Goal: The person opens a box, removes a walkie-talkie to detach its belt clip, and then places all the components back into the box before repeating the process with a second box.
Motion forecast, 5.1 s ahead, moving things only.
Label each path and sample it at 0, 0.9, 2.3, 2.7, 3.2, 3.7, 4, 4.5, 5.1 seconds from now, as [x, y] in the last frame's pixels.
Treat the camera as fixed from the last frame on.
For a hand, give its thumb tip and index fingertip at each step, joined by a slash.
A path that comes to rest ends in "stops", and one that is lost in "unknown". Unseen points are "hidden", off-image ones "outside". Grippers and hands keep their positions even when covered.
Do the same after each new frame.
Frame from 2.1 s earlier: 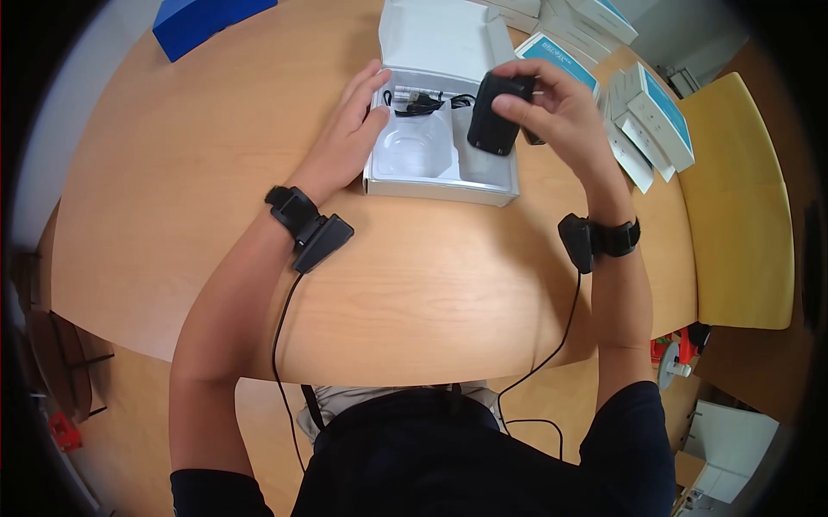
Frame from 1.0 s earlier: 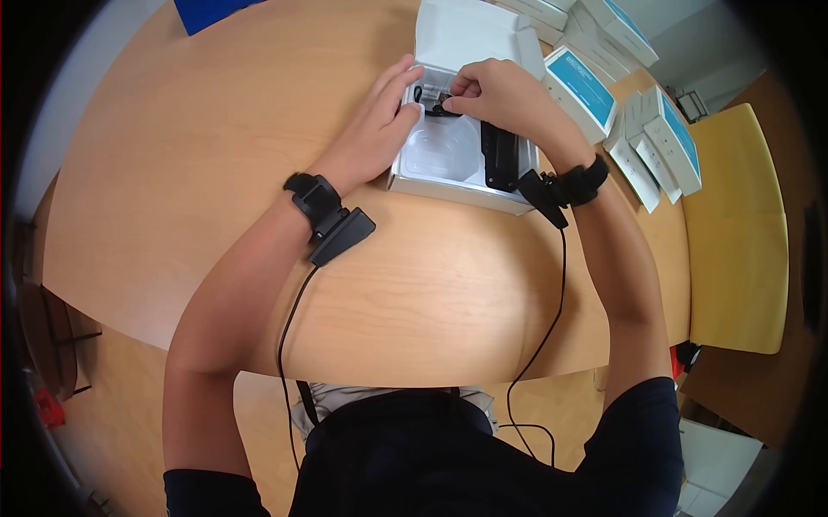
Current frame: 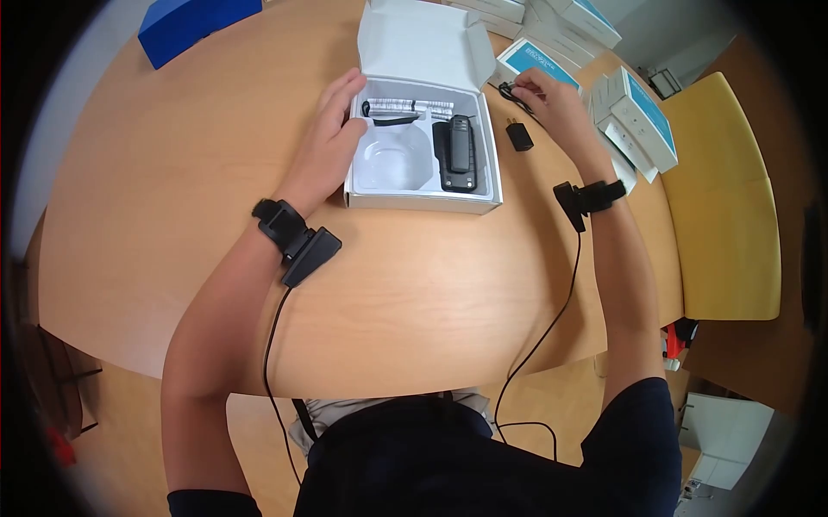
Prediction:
black walkie-talkie body: [454, 155] [454, 155] [454, 155] [454, 155] [454, 155] [451, 160] [465, 161] [508, 99] [426, 7]
black battery pack with belt clip: [458, 150] [458, 150] [458, 150] [458, 150] [458, 150] [455, 155] [471, 156] [517, 104] [423, 5]
coiled black USB cable: [515, 96] [512, 113] stops
black wrist strap: [396, 120] [378, 119] [500, 107] [507, 79] [502, 109] stops
left hand: [359, 118]/[365, 81] [354, 118]/[359, 80] [357, 118]/[363, 81] [356, 118]/[363, 80] [357, 119]/[363, 83] [355, 123]/[365, 81] [354, 125]/[366, 80] [408, 83]/[394, 45] outside
right hand: [517, 90]/[520, 85] [383, 131]/[403, 131] [499, 111]/[500, 103] [514, 96]/[518, 89] [507, 97]/[511, 82] [453, 154]/[458, 125] [457, 155]/[460, 131] [469, 69]/[462, 51] [434, 61]/[417, 82]

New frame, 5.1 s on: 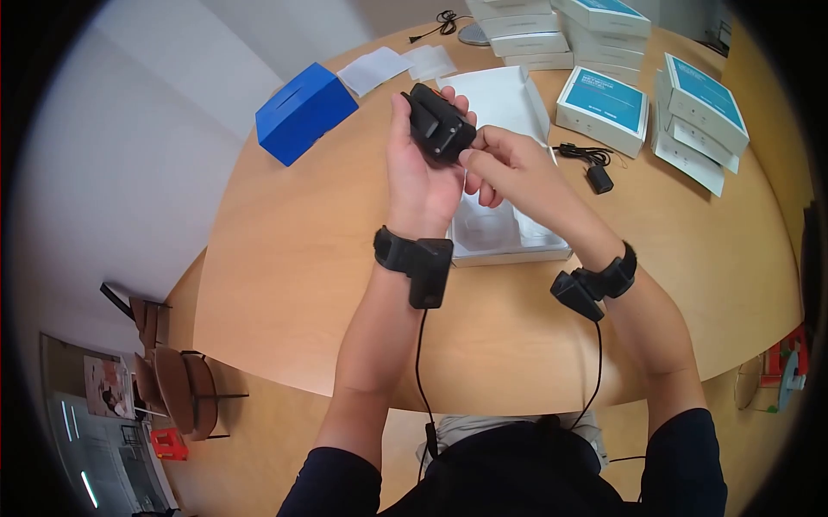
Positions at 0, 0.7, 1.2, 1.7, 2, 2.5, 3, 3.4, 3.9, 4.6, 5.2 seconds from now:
black walkie-talkie body: [440, 124] [437, 135] [436, 137] [453, 128] [428, 122] [410, 103] [426, 96] [432, 97] stops
black battery pack with belt clip: [435, 127] [432, 140] [431, 140] [476, 135] [483, 138] [536, 79] [520, 84] [488, 112] [483, 119] [498, 88] [485, 119]
left hand: [390, 97]/[437, 93] [370, 114]/[434, 110] [374, 112]/[436, 109] [421, 98]/[455, 105] [384, 107]/[429, 95] [370, 98]/[398, 74] [379, 93]/[424, 65] [473, 102]/[437, 63] [464, 101]/[440, 71] [391, 95]/[439, 68] [470, 106]/[445, 69]
right hand: [469, 155]/[470, 169] [468, 169]/[466, 171] [463, 173]/[463, 173] [469, 165]/[462, 109] [477, 170]/[467, 119] [519, 94]/[506, 66] [504, 100]/[498, 71] [469, 154]/[479, 98] [464, 171]/[466, 100] [474, 145]/[478, 68] [469, 170]/[467, 95]

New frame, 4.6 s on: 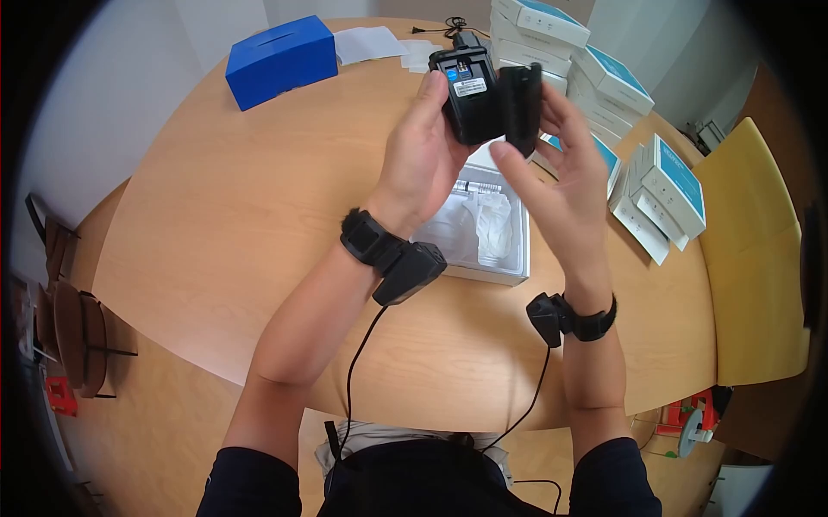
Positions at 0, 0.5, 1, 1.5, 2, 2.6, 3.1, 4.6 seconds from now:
black walkie-talkie body: [470, 93] [471, 92] [475, 90] [480, 88] [463, 92] [478, 84] [484, 89] [501, 112]
black battery pack with belt clip: [520, 109] [492, 130] [494, 131] [495, 133] [541, 115] [501, 123] [496, 131] [510, 138]
left hand: [430, 68]/[483, 66] [515, 115]/[493, 69] [519, 121]/[491, 66] [484, 93]/[497, 80] [424, 69]/[475, 65] [446, 75]/[502, 76] [523, 126]/[503, 83] [542, 143]/[526, 107]
right hand: [494, 152]/[529, 84] [467, 174]/[506, 103] [466, 172]/[513, 96] [470, 173]/[510, 84] [569, 117]/[523, 103] [472, 166]/[517, 85] [477, 176]/[520, 89] [476, 197]/[525, 74]

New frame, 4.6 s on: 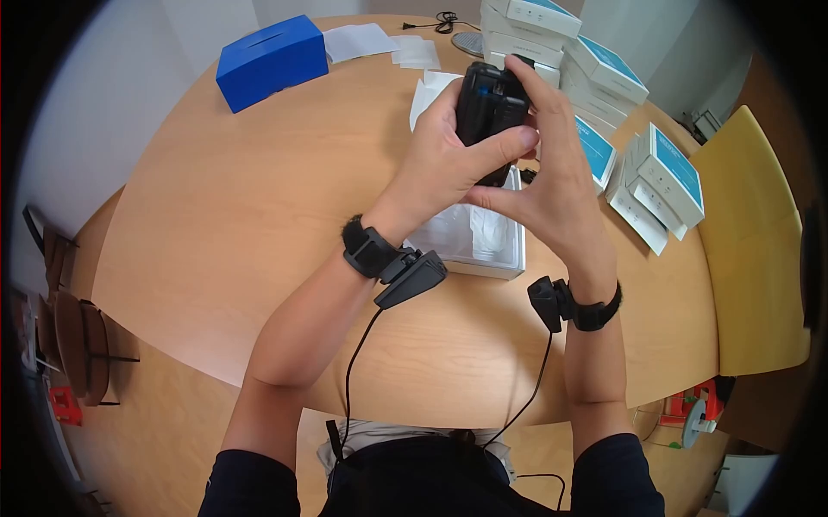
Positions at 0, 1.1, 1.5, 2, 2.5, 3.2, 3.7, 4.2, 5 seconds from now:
black walkie-talkie body: [489, 103] [494, 115] [501, 102] [486, 94] [499, 90] [498, 103] [499, 110] [501, 117] [564, 119]
black battery pack with belt clip: [499, 129] [506, 106] [528, 109] [529, 116] [534, 105] [500, 116] [505, 135] [506, 123] [570, 119]
left hand: [531, 133]/[515, 98] [464, 87]/[505, 96] [470, 73]/[508, 90] [443, 63]/[490, 79] [484, 79]/[502, 64] [537, 117]/[522, 83] [548, 132]/[519, 83] [547, 132]/[523, 106] [518, 94]/[523, 95]
right hand: [467, 190]/[512, 63] [513, 127]/[506, 85] [512, 136]/[516, 80] [520, 145]/[513, 85] [521, 150]/[540, 66] [483, 181]/[528, 62] [474, 199]/[523, 61] [492, 182]/[514, 69] [525, 183]/[564, 62]

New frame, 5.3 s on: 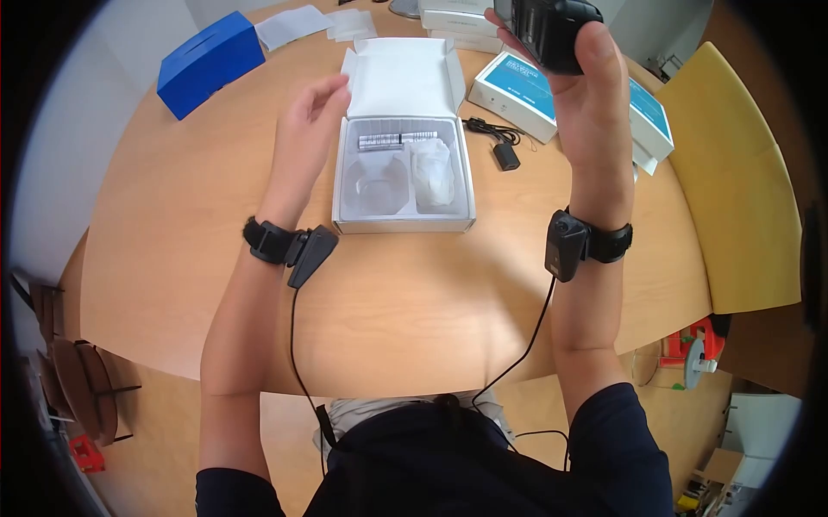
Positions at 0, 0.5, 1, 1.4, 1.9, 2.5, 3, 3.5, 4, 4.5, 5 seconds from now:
black walkie-talkie body: [549, 28] [489, 141] [448, 177] [442, 173] stops
black battery pack with belt clip: [567, 21] [489, 138] [447, 175] [438, 169] stops
coiled black USB cable: [493, 131] [493, 131] [493, 131] [493, 131] [493, 131] [466, 130] [461, 138] stops
black wrist strap: [486, 127] [486, 127] [486, 127] [486, 127] [486, 127] [481, 117] [480, 112] [413, 84] [357, 147] [363, 145] [363, 145]
left hand: [347, 91]/[345, 78] [354, 160]/[356, 132] [332, 161]/[340, 136] [331, 162]/[338, 138] [335, 162]/[340, 138] [331, 159]/[337, 137] [331, 159]/[338, 136] [327, 162]/[327, 133] stops
right hand: [605, 12]/outside [491, 162]/[504, 87] [462, 201]/[457, 130] [493, 153]/[500, 113] [515, 155]/[518, 140] [492, 132]/[491, 117] [497, 130]/[497, 123] [438, 94]/[440, 85] [391, 142]/[390, 138] [491, 107]/[490, 104] [503, 152]/[511, 132]

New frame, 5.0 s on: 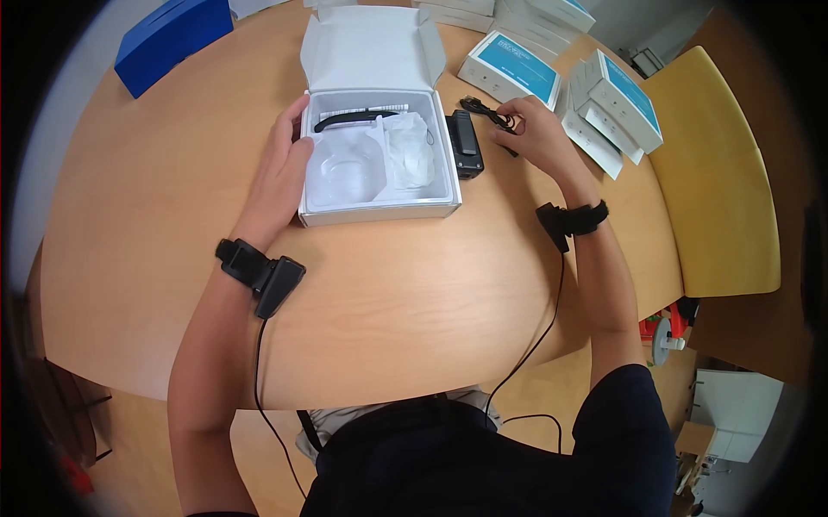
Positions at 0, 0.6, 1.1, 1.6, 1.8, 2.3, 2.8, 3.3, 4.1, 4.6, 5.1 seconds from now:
coiled black USB cable: [488, 112] [488, 112] [488, 112] [488, 112] [488, 112] [488, 112] [477, 103] [466, 77] [366, 121] stops
black USB power adapter: [510, 145] [511, 100] [396, 105] [419, 114] [412, 132] [346, 180] stops
right hand: [495, 132]/[503, 111] [481, 93]/[478, 78] [391, 112]/[374, 97] [403, 100]/[406, 81] [394, 117]/[399, 102] [336, 192]/[338, 184] [477, 103]/[484, 95] [467, 90]/[467, 78] [387, 98]/[381, 82] [461, 176]/[457, 104] [455, 176]/[453, 106]

